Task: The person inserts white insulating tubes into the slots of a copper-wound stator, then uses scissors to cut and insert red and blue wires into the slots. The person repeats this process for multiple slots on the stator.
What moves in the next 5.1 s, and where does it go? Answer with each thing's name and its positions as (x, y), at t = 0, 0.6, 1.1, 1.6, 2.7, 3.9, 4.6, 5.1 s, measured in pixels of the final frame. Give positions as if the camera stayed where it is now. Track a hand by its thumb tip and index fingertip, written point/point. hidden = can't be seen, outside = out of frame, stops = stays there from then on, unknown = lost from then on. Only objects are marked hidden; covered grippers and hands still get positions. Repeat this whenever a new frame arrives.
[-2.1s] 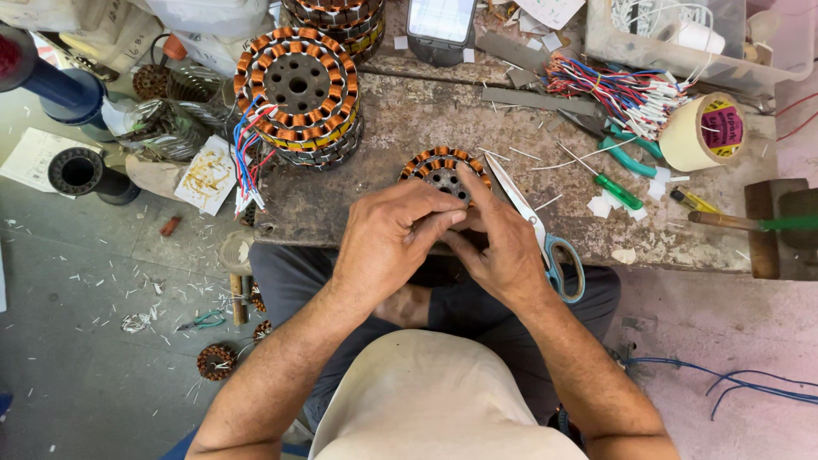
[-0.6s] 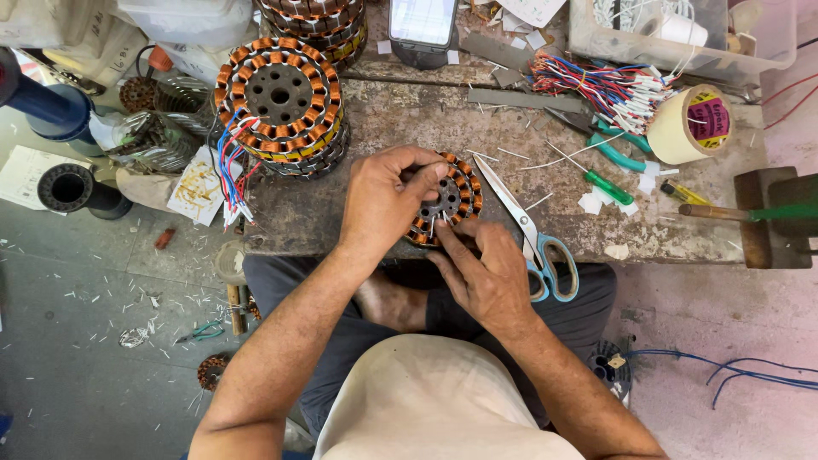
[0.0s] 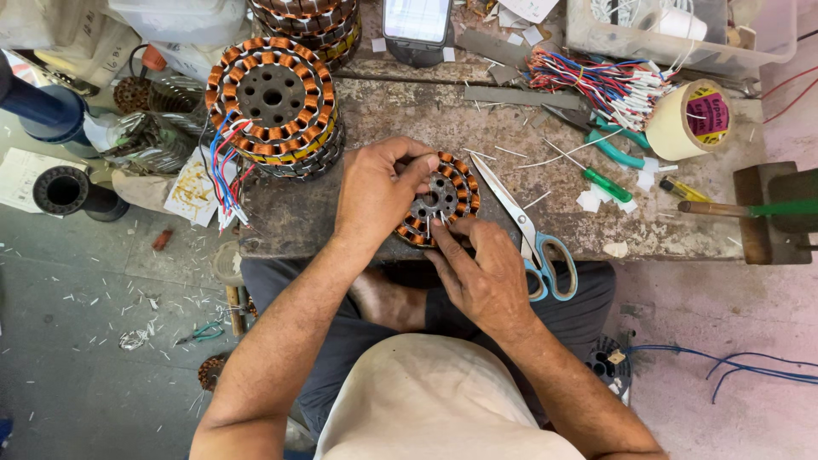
red, blue and black lead wire set: hidden hidden hidden hidden (663, 137) (626, 325) (493, 318) (494, 302)
left hand: (432, 161)/(430, 159) (377, 213)/(372, 198) (417, 262)/(411, 244) (546, 295)/(552, 274) (606, 122)/(616, 76) (598, 315)/(579, 234) (527, 283)/(520, 266) (534, 300)/(529, 278)
right hand: (431, 257)/(433, 222) (683, 204)/(817, 165) (672, 157)/(687, 141) (655, 133)/(667, 123) (700, 155)/(707, 157) (647, 411)/(657, 403) (517, 390)/(536, 366) (580, 283)/(581, 240)

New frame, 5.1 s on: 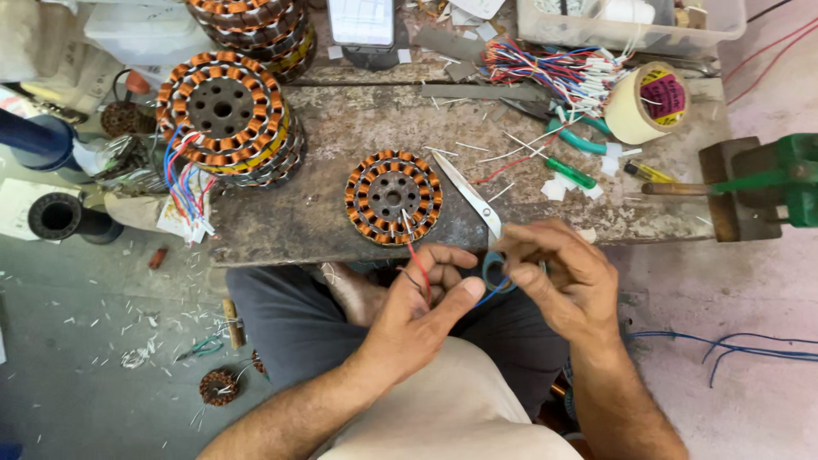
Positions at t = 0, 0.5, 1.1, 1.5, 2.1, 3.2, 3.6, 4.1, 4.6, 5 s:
copper-wound stator: (392, 197) (392, 197) (392, 197) (392, 197) (392, 197) (392, 197) (392, 197) (392, 197) (379, 217) (378, 217)
blue-handled scissors: (488, 215) (488, 215) (488, 215) (488, 215) (488, 215) (488, 215) (476, 194) (498, 203) stops
red, blue and black lead wire set: (433, 296) (445, 307) (426, 314) (425, 321) (423, 321) (384, 307) (351, 290) (332, 280) (343, 266) (359, 282)
left hand: (471, 290)/(469, 269) (472, 321)/(468, 318) (442, 305)/(448, 303) (438, 307)/(443, 309) (434, 311)/(443, 301) (395, 296)/(403, 287) (356, 285)/(362, 276) (327, 254)/(340, 253) (347, 242)/(356, 237) (371, 265)/(378, 259)
right hand: (513, 270)/(511, 228) (460, 287)/(461, 278) (484, 280)/(489, 264) (454, 297)/(459, 290) (451, 291)/(464, 286) (486, 256)/(495, 221) (486, 237)/(471, 219) (436, 236)/(436, 176) (393, 241)/(392, 227) (385, 266)/(383, 245)

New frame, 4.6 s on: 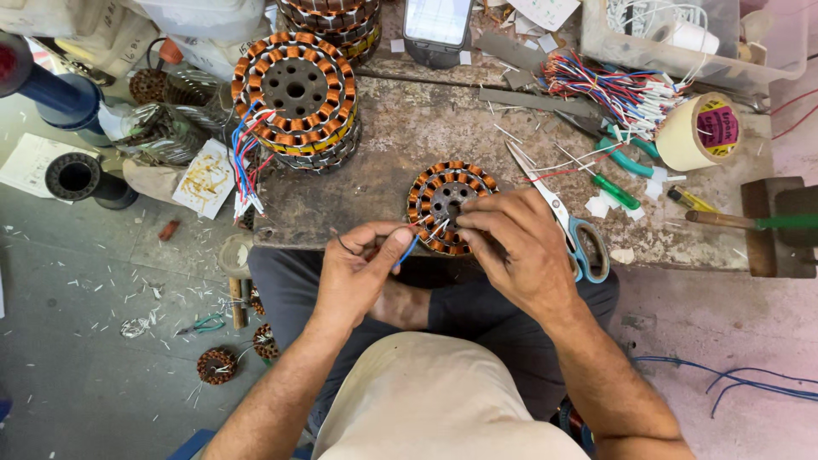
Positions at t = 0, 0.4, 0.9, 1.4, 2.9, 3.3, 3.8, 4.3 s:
red, blue and black lead wire set: (401, 252) (423, 270) (426, 264) (431, 243) stops
left hand: (409, 229)/(417, 226) (434, 255)/(438, 250) (444, 261)/(446, 250) (442, 234)/(441, 220) (441, 234)/(442, 222) (443, 236)/(441, 225) (441, 234)/(438, 221) (437, 233)/(438, 219)
right hand: (465, 234)/(469, 220) (457, 257)/(460, 237) (462, 223)/(462, 203) (467, 237)/(471, 224) (457, 220)/(460, 212) (456, 222)/(459, 212) (455, 230)/(462, 219) (449, 241)/(454, 229)

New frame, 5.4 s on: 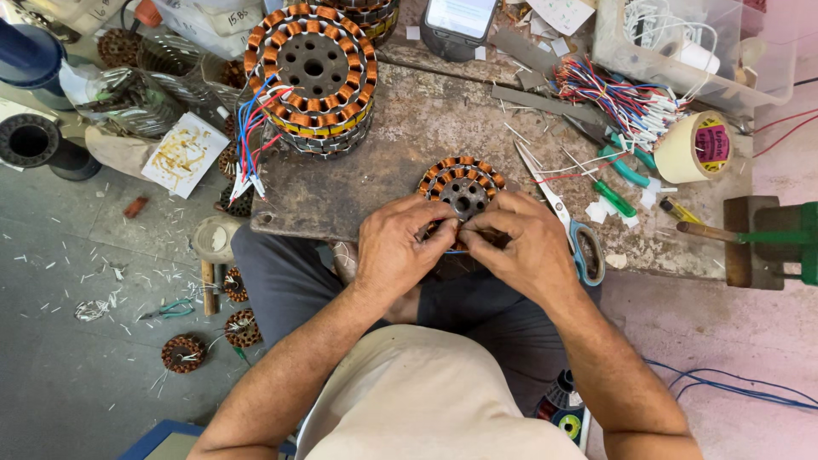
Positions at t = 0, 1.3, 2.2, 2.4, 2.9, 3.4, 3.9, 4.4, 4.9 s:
left hand: (449, 227)/(449, 213) (452, 230)/(450, 216) (454, 229)/(451, 215) (456, 231)/(451, 216) (453, 229)/(450, 217) (454, 230)/(452, 218) (458, 228)/(455, 217) (458, 226)/(455, 213) (458, 230)/(466, 207)
right hand: (465, 236)/(473, 224) (470, 240)/(472, 226) (473, 236)/(473, 222) (468, 218)/(469, 207) (470, 224)/(471, 212) (563, 244)/(566, 222) (552, 241)/(566, 211) (474, 242)/(473, 226) (561, 265)/(574, 235)

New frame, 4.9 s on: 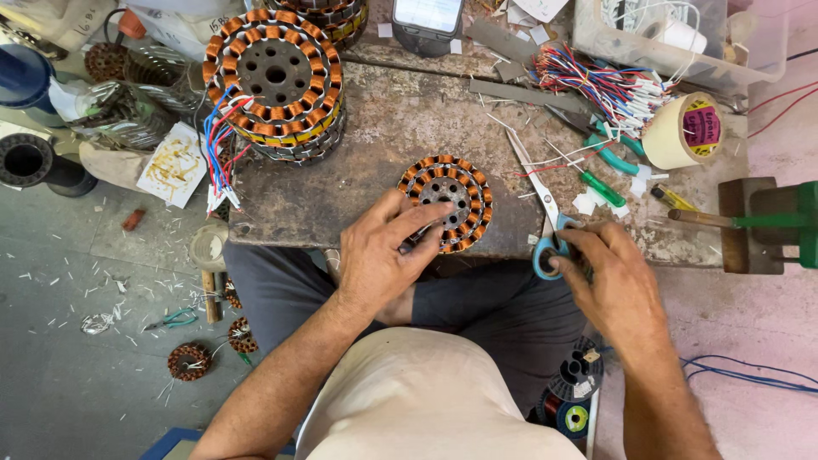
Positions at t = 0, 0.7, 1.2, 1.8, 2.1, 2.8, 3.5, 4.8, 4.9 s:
blue-handled scissors: (550, 207) (567, 255) (527, 285) (522, 284) (524, 284) (541, 206) (515, 191) stops
red, blue and black lead wire set: (417, 239) (424, 229) (432, 228) (430, 227) (431, 228) (430, 228) (420, 236) stops
left hand: (438, 232)/(445, 208) (441, 242)/(447, 229) (444, 242)/(449, 231) (445, 245)/(449, 232) (445, 244)/(449, 231) (443, 236)/(444, 225) (443, 237)/(442, 219) (438, 234)/(436, 221) (436, 232)/(435, 219)
right hand: (550, 263)/(563, 231) (584, 317)/(569, 256) (562, 348)/(527, 285) (553, 343)/(518, 284) (552, 346)/(519, 284) (550, 272)/(536, 200) (465, 229)/(471, 218) (455, 237)/(460, 225) (455, 230)/(461, 230)

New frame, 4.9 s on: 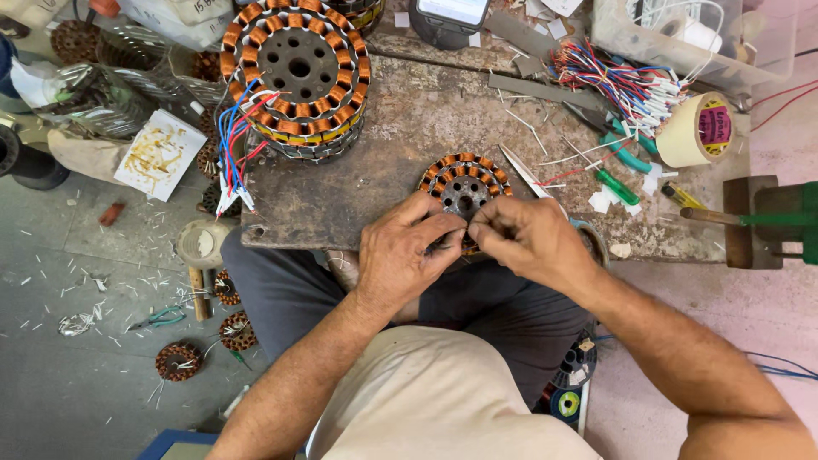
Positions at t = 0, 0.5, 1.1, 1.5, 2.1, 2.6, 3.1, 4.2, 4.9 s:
copper-wound stator: (465, 202) (458, 199) (460, 200) (460, 201) (462, 199) (463, 200) (464, 199) (475, 206) (479, 215)
red, blue and black lead wire set: (444, 241) (442, 240) (446, 240) (445, 240) (446, 239) (448, 240) (448, 241) (453, 240) (464, 271)
left hand: (459, 235)/(458, 222) (456, 232)/(455, 221) (459, 233)/(455, 221) (457, 234)/(454, 221) (460, 233)/(457, 219) (460, 234)/(457, 220) (460, 233)/(456, 222) (452, 225)/(455, 209) (480, 291)/(474, 263)
right hand: (475, 232)/(479, 231) (472, 237)/(482, 223) (468, 230)/(473, 228) (482, 244)/(475, 223) (472, 234)/(482, 219) (478, 233)/(481, 242) (471, 235)/(477, 221) (478, 257)/(482, 235) (493, 290)/(496, 272)

